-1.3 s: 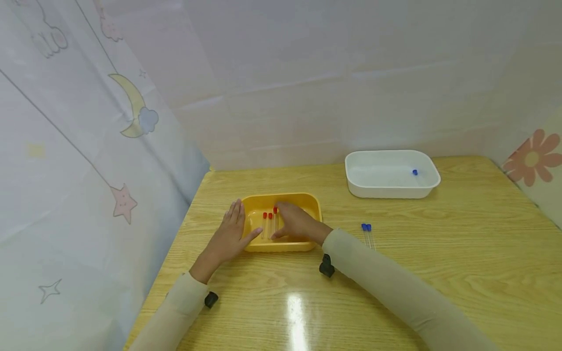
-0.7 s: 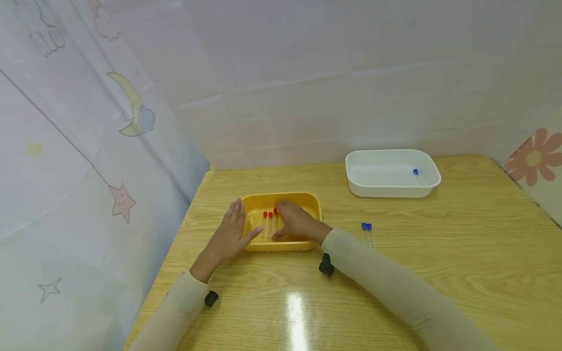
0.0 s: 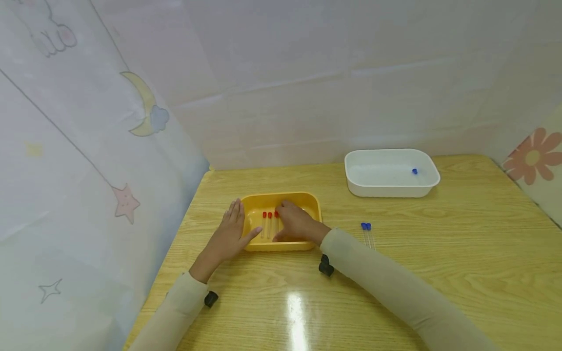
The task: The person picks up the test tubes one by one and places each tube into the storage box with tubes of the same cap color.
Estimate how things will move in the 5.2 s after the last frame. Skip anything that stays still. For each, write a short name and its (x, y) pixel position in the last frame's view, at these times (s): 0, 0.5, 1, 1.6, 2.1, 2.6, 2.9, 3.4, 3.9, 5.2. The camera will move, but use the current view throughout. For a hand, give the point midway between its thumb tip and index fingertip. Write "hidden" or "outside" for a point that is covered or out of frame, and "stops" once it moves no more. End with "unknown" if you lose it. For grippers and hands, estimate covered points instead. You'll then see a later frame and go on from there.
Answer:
right hand: (279, 229) (279, 230) (279, 229) (280, 225) (280, 222) (282, 219) (286, 216) (294, 210) (306, 206) (349, 196)

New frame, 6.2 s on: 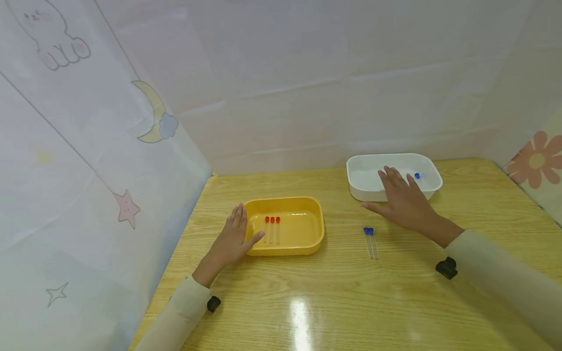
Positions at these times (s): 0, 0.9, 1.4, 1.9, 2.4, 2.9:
right hand: (379, 188) (402, 179) (414, 175) (420, 171) (425, 171) (425, 169)

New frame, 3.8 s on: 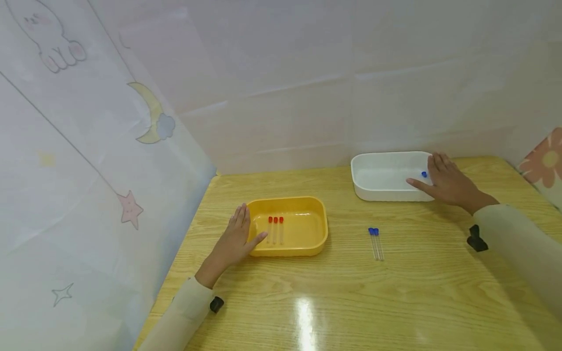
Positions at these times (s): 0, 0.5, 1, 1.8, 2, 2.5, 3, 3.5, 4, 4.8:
left hand: (261, 221) (261, 222) (261, 221) (265, 217) (271, 215) (290, 213) (313, 212) (334, 215) (349, 220) (370, 228)

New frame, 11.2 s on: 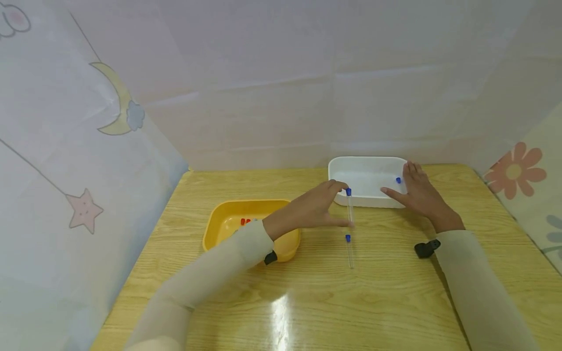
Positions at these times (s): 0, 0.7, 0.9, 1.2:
blue-capped test tube: (350, 207) (348, 194) (349, 191) (351, 187)
left hand: (358, 208) (356, 194) (356, 191) (358, 187)

